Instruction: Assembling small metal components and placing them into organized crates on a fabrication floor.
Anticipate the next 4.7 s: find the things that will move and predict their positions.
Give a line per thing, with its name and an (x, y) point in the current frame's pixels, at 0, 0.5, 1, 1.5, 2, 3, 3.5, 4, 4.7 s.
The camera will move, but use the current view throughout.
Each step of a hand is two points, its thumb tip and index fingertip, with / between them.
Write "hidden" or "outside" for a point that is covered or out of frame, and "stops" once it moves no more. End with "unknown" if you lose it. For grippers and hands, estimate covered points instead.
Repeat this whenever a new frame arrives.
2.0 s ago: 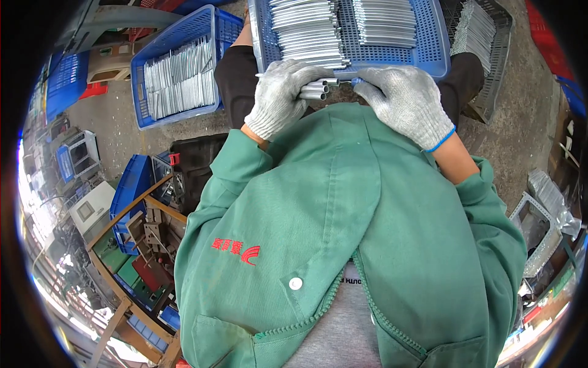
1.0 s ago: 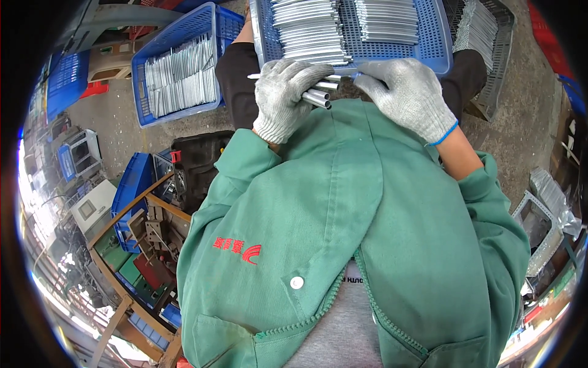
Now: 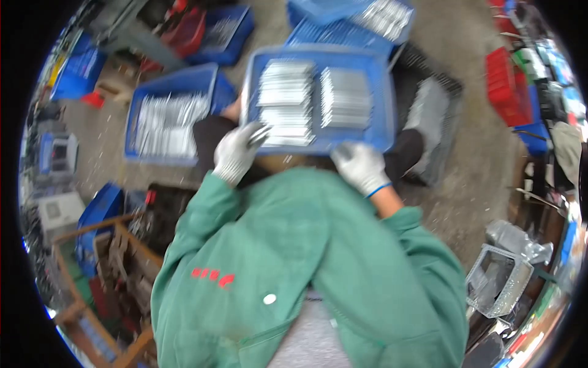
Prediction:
blue plastic basket with two stacks of metal tubes: (318, 99) (315, 101) (322, 97) (329, 85) (322, 80) (334, 118) (369, 123) (374, 102) (354, 75)
small bunch of silver metal tubes: (257, 136) (237, 95) (250, 86) (272, 70) (261, 87) hidden hidden hidden (244, 329)
blue-handled deburring tool: (344, 152) hidden hidden hidden (405, 153) (403, 161) (434, 164) (420, 140) hidden
red plastic chair: hidden hidden hidden (284, 142) (284, 142) (309, 237) (325, 236) (329, 286) (302, 302)
left hand: (261, 140)/(260, 127) (244, 103)/(242, 111) (258, 93)/(258, 100) (272, 76)/(273, 80) (265, 87)/(266, 84) (231, 164)/(233, 166) (253, 164)/(260, 162) (286, 347)/(287, 347) (257, 329)/(259, 333)
right hand: (334, 153)/(343, 156) (370, 138)/(374, 149) (411, 123)/(407, 130) (424, 133)/(416, 132) (419, 136)/(412, 139) (418, 145)/(411, 148) (441, 146)/(433, 149) (418, 127)/(417, 138) (263, 195)/(268, 192)

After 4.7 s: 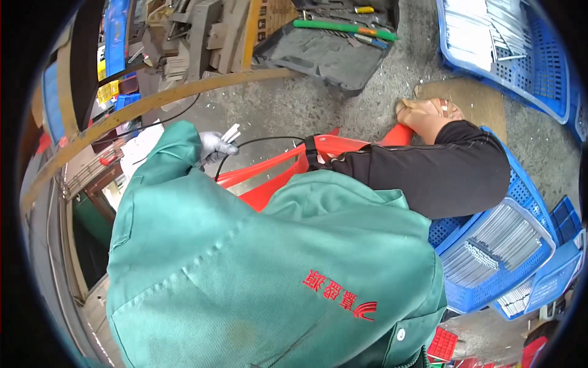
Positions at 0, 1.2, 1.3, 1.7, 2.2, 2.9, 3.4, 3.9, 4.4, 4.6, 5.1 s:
blue plastic basket with two stacks of metal tubes: (494, 253) (493, 253) (491, 256) (483, 260) (483, 260) (483, 260) (483, 260) (483, 260) (484, 260) (481, 263) (466, 278)
small bunch of silver metal tubes: (229, 135) (343, 96) (387, 116) (447, 276) (423, 280) (420, 277) (423, 275) (444, 262) (489, 208) (483, 209) (461, 233)
blue-handled deburring tool: hidden hidden hidden (412, 313) (397, 310) (409, 299) (412, 294) (425, 280) (430, 250) (426, 251) (421, 267)
red plastic chair: (280, 175) (304, 152) hidden hidden hidden hidden hidden hidden hidden hidden hidden
left hand: (235, 154)/(231, 154) (334, 112)/(329, 96) (380, 133)/(381, 119) (440, 269)/(440, 281) (415, 280)/(420, 283) (416, 274)/(424, 286) (420, 271)/(427, 284) (442, 261)/(448, 269) (487, 208)/(494, 203) (479, 209)/(486, 199) (454, 233)/(460, 229)
right hand: (406, 95)/(410, 103) (453, 295)/(454, 286) (439, 308)/(441, 299) (403, 315)/(412, 314) (390, 314)/(395, 309) (401, 303)/(406, 298) (406, 299)/(410, 292) (419, 284)/(418, 272) (444, 264)/(448, 252) (439, 265)/(443, 253) (423, 272)/(421, 261)

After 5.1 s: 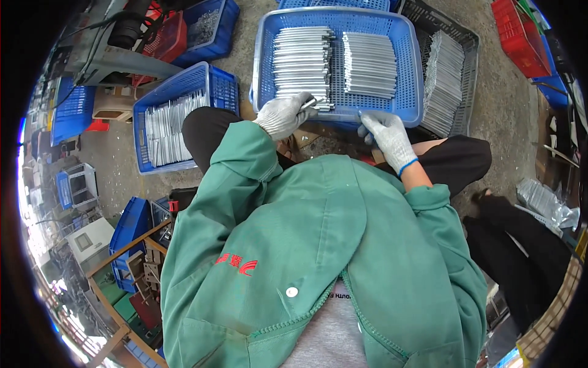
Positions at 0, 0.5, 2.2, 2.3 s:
small bunch of silver metal tubes: (306, 105) (312, 118) stops
blue-handled deburring tool: (363, 120) (345, 130) (341, 121) (343, 119)
left hand: (305, 112)/(306, 107) (310, 122)/(320, 119) (317, 119)/(318, 110) (315, 117)/(317, 108)
right hand: (365, 115)/(360, 123) (351, 134)/(353, 133) (344, 125)/(346, 128) (345, 123)/(348, 126)

